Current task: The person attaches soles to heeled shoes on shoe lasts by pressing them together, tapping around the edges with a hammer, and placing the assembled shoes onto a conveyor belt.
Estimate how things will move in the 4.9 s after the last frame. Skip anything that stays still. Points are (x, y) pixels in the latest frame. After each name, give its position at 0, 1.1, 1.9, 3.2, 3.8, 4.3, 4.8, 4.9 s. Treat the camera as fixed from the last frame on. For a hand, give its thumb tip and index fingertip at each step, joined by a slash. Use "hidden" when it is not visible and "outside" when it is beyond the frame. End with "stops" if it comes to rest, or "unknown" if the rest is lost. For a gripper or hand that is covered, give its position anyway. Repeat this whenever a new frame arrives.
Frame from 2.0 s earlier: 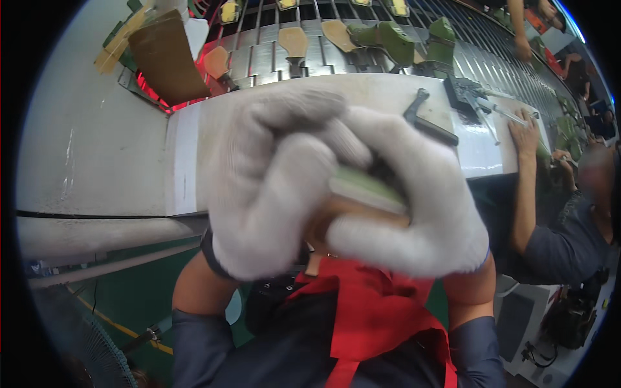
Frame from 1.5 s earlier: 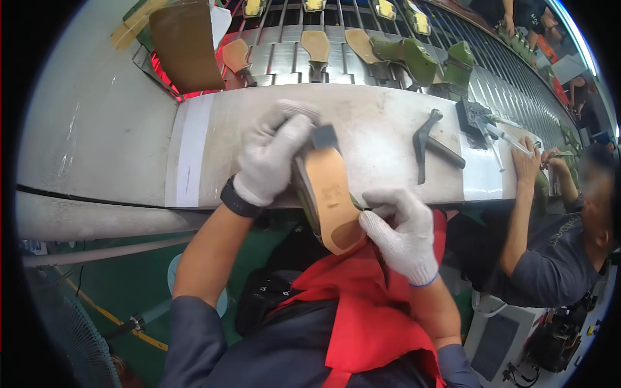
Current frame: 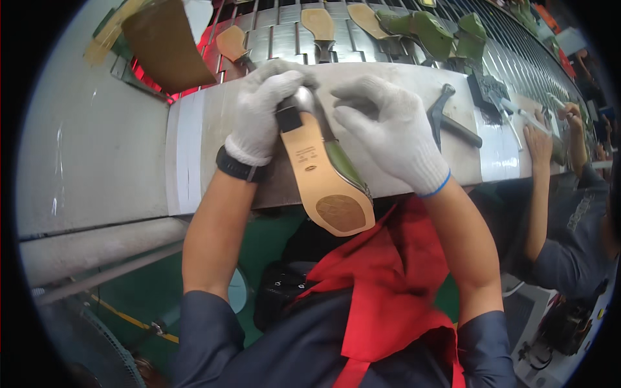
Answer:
heeled shoe on green last with tan sole: (325, 165) (362, 158) (363, 145) (357, 156) (356, 155) (376, 133) (394, 126) (392, 123)
cobbler's hammer: (441, 118) (441, 118) (441, 118) (441, 118) (441, 118) (439, 121) (469, 138) (463, 133)
left hand: (290, 74)/(305, 76) (367, 64)/(373, 70) (334, 69)/(335, 62) (356, 196)/(347, 149) (359, 195)/(353, 153) (372, 187)/(369, 114) (387, 157)/(397, 80) (385, 157)/(397, 80)
right hand: (339, 112)/(336, 96) (346, 114)/(352, 94) (334, 111)/(353, 98) (374, 159)/(358, 111) (370, 170)/(355, 125) (453, 124)/(448, 101) (454, 124)/(430, 118) (449, 124)/(425, 115)

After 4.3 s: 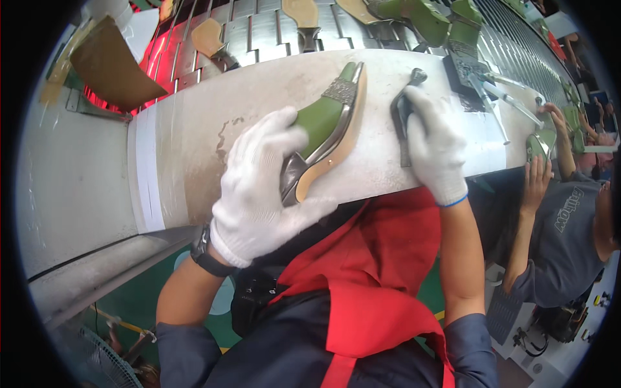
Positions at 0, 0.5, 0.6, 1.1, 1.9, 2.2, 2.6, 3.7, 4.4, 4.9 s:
heeled shoe on green last with tan sole: (318, 136) (343, 123) (341, 120) (334, 121) (334, 123) (339, 121) (313, 135) (306, 146) (339, 121) (304, 95)
cobbler's hammer: (401, 112) (434, 134) (425, 129) (420, 103) (405, 85) (390, 151) (371, 186) (356, 203) (434, 77) (434, 128)
left hand: (321, 195)/(304, 116) (338, 158)/(345, 69) (336, 159)/(345, 69) (340, 160)/(335, 72) (335, 167)/(331, 74) (343, 161)/(334, 71) (315, 157)/(316, 81) (303, 133)/(309, 91) (352, 141)/(347, 83) (329, 117)/(317, 2)
right hand: (421, 113)/(414, 87) (418, 115)/(390, 109) (411, 116)/(383, 107) (383, 125)/(372, 103) (376, 103)/(365, 84) (357, 164)/(361, 129) (341, 186)/(347, 152) (331, 170)/(337, 147) (380, 89)/(368, 69) (399, 112)/(391, 115)

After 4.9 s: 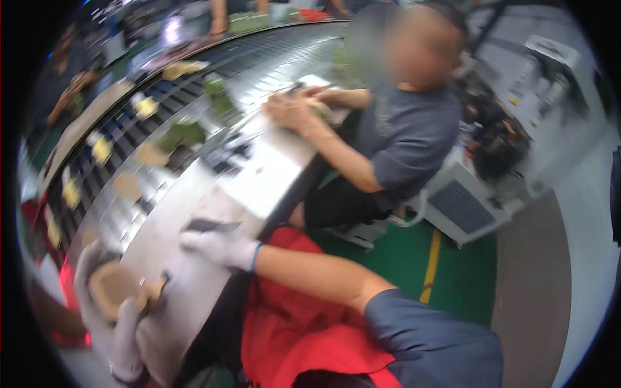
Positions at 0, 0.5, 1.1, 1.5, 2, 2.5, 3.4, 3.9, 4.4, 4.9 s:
heeled shoe on green last with tan sole: (121, 289) (174, 270) (168, 286) (174, 285) (170, 286) (170, 286) (184, 287) (189, 289) (174, 288) (164, 289)
cobbler's hammer: (209, 226) (217, 265) (236, 266) (227, 255) (213, 266) (242, 299) (174, 234) (165, 239) (167, 227) (207, 272)
left hand: (131, 292)/(97, 242) (197, 260)/(159, 225) (220, 293)/(172, 284) (221, 294)/(175, 286) (207, 298)/(183, 289) (204, 300)/(183, 288) (211, 296)/(206, 297) (214, 298)/(212, 302) (209, 297)/(189, 289) (200, 299)/(180, 288)
right hand: (190, 236)/(191, 240) (203, 295)/(179, 266) (222, 283)/(210, 276) (216, 269)/(207, 265) (211, 288)/(193, 285) (239, 320)/(216, 309) (175, 258)/(171, 256) (161, 258)/(165, 251) (167, 256)/(166, 257) (202, 287)/(197, 268)

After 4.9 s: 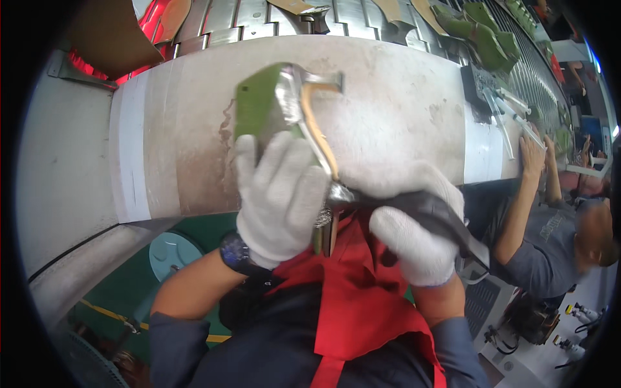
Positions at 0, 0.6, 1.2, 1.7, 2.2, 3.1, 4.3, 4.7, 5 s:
heeled shoe on green last with tan sole: (289, 131) (287, 137) (290, 130) (290, 129) (290, 126) (288, 116) (240, 1) outside outside
cobbler's hammer: (417, 206) (392, 97) (421, 150) (446, 206) (412, 220) (428, 164) (392, 118) stops
left hand: (321, 185)/(328, 161) (330, 195)/(331, 177) (319, 185)/(324, 164) (338, 196)/(320, 155) (316, 185)/(319, 154) (327, 182)/(324, 151) (371, 119)/(376, 97) (353, 117)/(361, 97) (353, 113)/(362, 96)
right hand: (395, 218)/(394, 174) (362, 83)/(347, 89) (384, 167)/(366, 132) (430, 203)/(428, 168) (396, 223)/(390, 199) (390, 173)/(383, 144) outside (444, 33)/(445, 31) (428, 30)/(432, 24)

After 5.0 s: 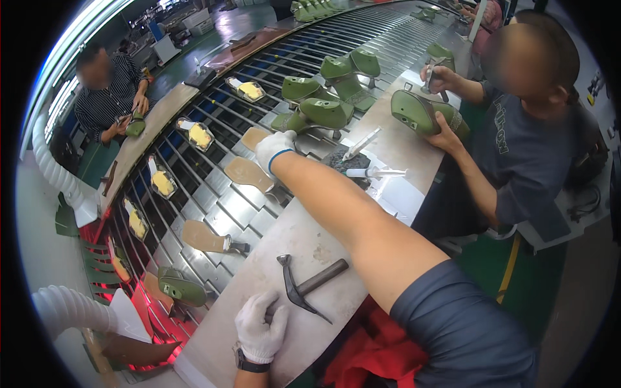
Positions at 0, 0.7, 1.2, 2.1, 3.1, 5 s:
tan sole with heel: (250, 177) (221, 149) (184, 132) (238, 359) (238, 333) outside
shoe upper on green last with yellow glued bottom: (197, 134) (197, 134) (197, 134) (239, 333) (223, 323) (274, 290)
left hand: (282, 305)/(275, 294) (288, 316)/(275, 301) (291, 325)/(278, 310) (248, 360)/(217, 360) (232, 366)/(201, 347) outside
right hand: (272, 159)/(270, 148) (228, 154)/(234, 148) (191, 144)/(194, 120) (238, 367)/(242, 365) (238, 341)/(254, 334) outside

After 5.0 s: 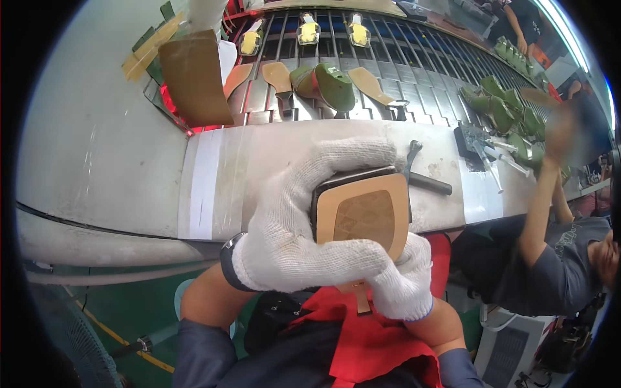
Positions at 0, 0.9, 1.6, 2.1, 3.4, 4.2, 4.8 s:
tan sole with heel: (363, 228) (372, 234) (388, 177) (387, 165) (250, 237) (316, 247) (304, 194)
shoe upper on green last with yellow glued bottom: (335, 182) (337, 204) (350, 192) (359, 188) (307, 231) (347, 245) (296, 211)
left hand: (383, 263)/(373, 143) (377, 246)/(390, 154) (343, 86)/(386, 96) (347, 81)/(381, 77) (219, 168)/(228, 165) (282, 153)/(324, 165) (268, 113)/(291, 117)
right hand: (356, 245)/(338, 247) (364, 243)/(348, 251) (391, 166)/(364, 187) (392, 143)/(369, 147) (272, 263)/(284, 251) (308, 251)/(339, 143) (335, 232)/(344, 207)

